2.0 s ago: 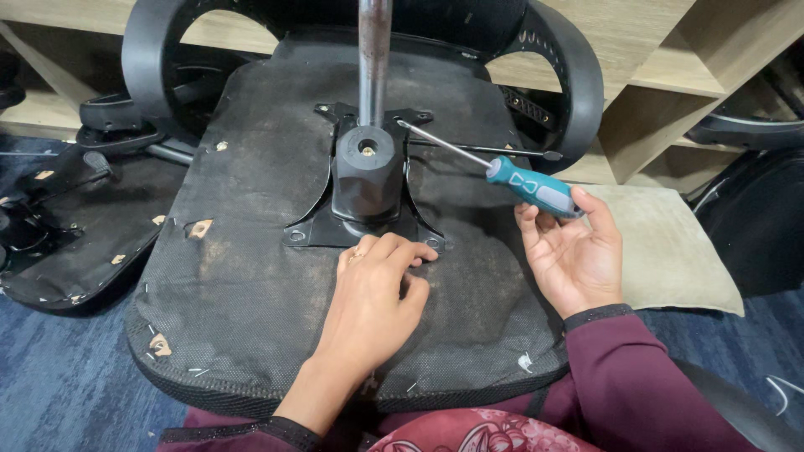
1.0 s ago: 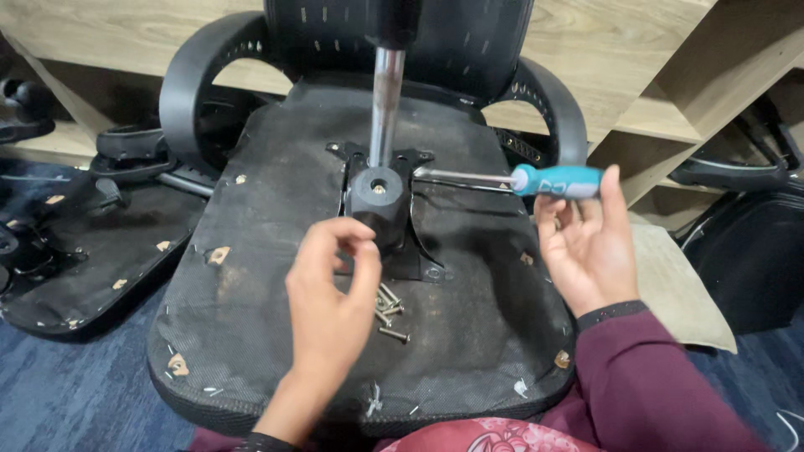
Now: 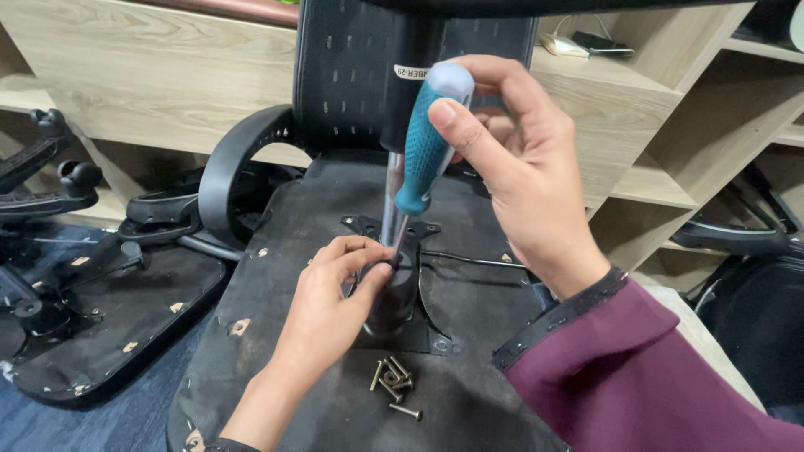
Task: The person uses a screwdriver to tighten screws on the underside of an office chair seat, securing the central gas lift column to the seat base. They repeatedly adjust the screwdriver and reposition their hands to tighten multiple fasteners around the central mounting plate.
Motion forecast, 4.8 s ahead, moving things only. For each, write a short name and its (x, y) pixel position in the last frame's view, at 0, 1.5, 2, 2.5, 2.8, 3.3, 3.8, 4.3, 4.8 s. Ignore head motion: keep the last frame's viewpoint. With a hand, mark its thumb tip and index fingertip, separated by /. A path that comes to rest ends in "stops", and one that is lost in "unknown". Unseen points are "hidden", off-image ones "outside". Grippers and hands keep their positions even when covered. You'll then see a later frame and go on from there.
teal and grey screwdriver: (420, 173) (414, 150) (408, 164) (398, 161) (403, 160) (401, 158) (399, 153) (388, 153) (396, 152)
right hand: (445, 111)/(446, 72) (467, 55)/(439, 43) (452, 69)/(433, 41) (450, 65)/(431, 37) (476, 56)/(439, 42) (455, 56)/(429, 31) (464, 55)/(431, 34) (461, 46)/(417, 38) (475, 43)/(426, 43)

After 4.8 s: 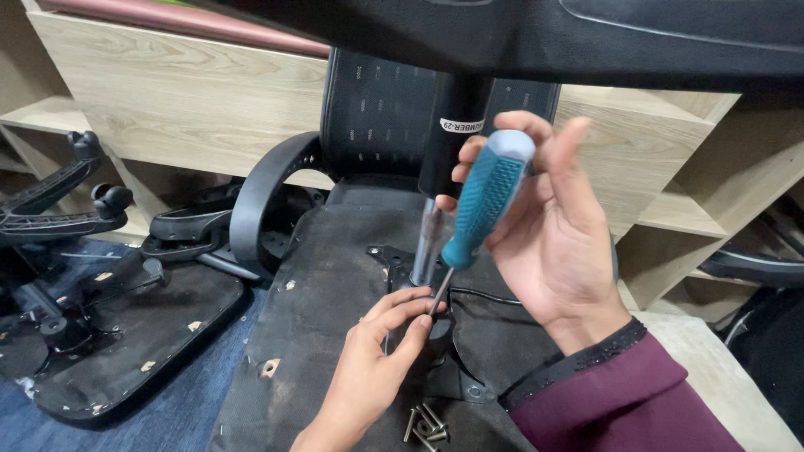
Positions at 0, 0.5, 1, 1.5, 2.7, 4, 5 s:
teal and grey screwdriver: (470, 229) (468, 226) (474, 238) (465, 235) (474, 224) (471, 223) (487, 235)
right hand: (561, 132)/(504, 124) (540, 139)/(495, 116) (534, 156)/(503, 126) (512, 126)/(490, 110) (529, 134)/(489, 119) (536, 142)/(506, 122) (535, 144)/(522, 126)

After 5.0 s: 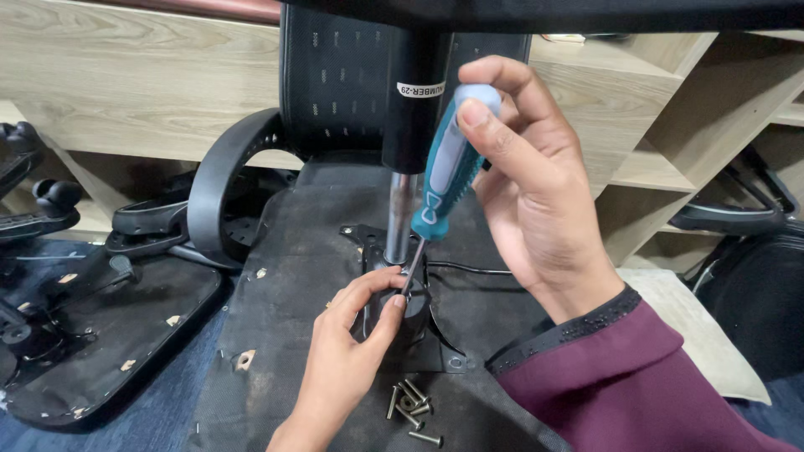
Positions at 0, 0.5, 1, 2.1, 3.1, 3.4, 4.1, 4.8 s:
teal and grey screwdriver: (436, 201) (434, 204) (435, 201) (423, 204) stops
right hand: (477, 94)/(465, 76) (482, 93)/(461, 72) (501, 110)/(476, 78) (468, 105)/(454, 72) (483, 111)/(462, 87) (485, 106)/(460, 68) (454, 101)/(449, 64) (484, 105)/(459, 86)

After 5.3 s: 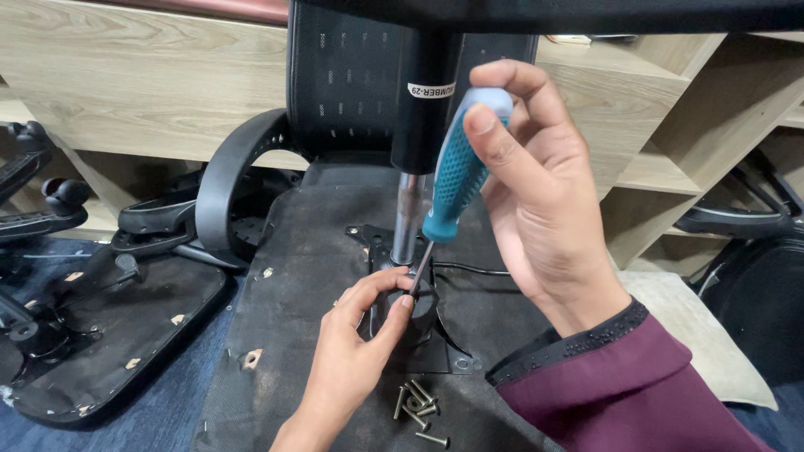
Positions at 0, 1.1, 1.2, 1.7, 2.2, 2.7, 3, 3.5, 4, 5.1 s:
right hand: (485, 97)/(473, 69) (520, 104)/(485, 85) (494, 100)/(478, 76) (494, 106)/(491, 80) (523, 99)/(486, 84) (538, 102)/(502, 85) (537, 97)/(503, 79) (556, 101)/(514, 83) (549, 99)/(500, 78) (536, 104)/(493, 78)

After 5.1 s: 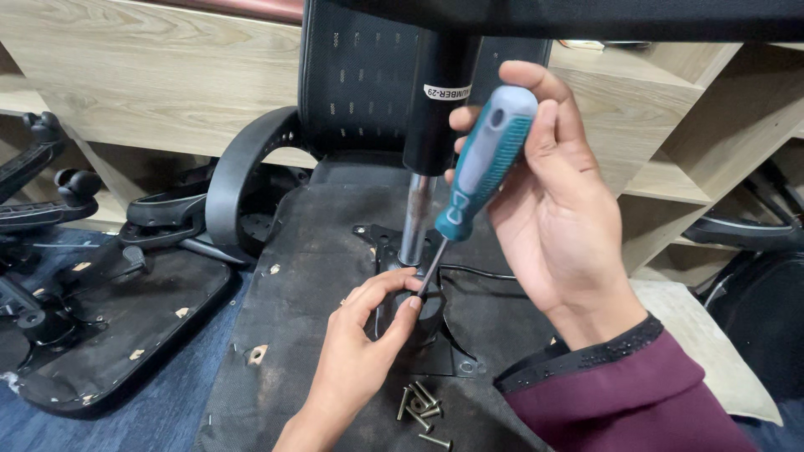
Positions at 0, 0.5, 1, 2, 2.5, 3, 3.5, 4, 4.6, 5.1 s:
right hand: (555, 112)/(512, 85) (544, 122)/(516, 90) (489, 114)/(500, 84) (530, 115)/(515, 82) (549, 110)/(510, 89) (525, 101)/(503, 84) (528, 102)/(505, 83) (552, 103)/(507, 86) (531, 105)/(500, 79) (539, 99)/(504, 81)

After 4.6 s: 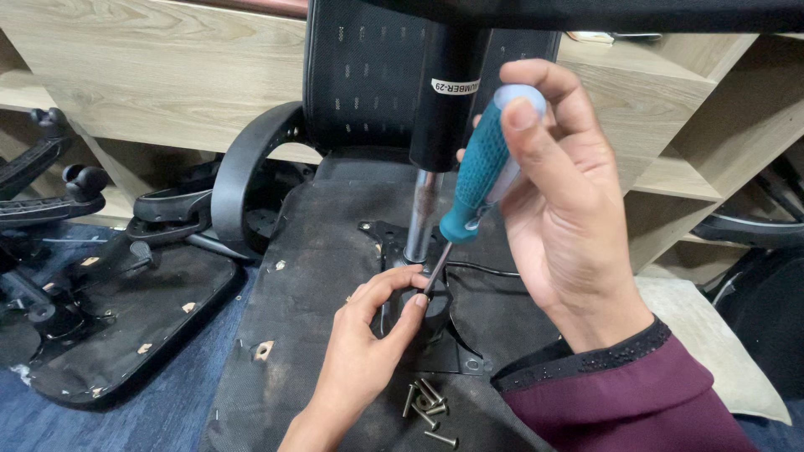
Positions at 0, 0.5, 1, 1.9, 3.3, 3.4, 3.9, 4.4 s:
teal and grey screwdriver: (469, 203) (472, 198) (472, 200) (470, 197) (473, 200) (472, 198) (484, 190) (491, 205)
left hand: (421, 303)/(422, 286) (422, 303)/(421, 286) (420, 303)/(422, 287) (421, 303)/(423, 287) (422, 302)/(422, 285) (421, 303)/(421, 285) (427, 299)/(420, 274) (454, 316)/(421, 268)
right hand: (544, 96)/(512, 69) (554, 89)/(517, 72) (574, 103)/(526, 77) (550, 102)/(525, 73) (544, 96)/(522, 63) (545, 95)/(522, 63) (572, 101)/(542, 70) (574, 113)/(549, 85)

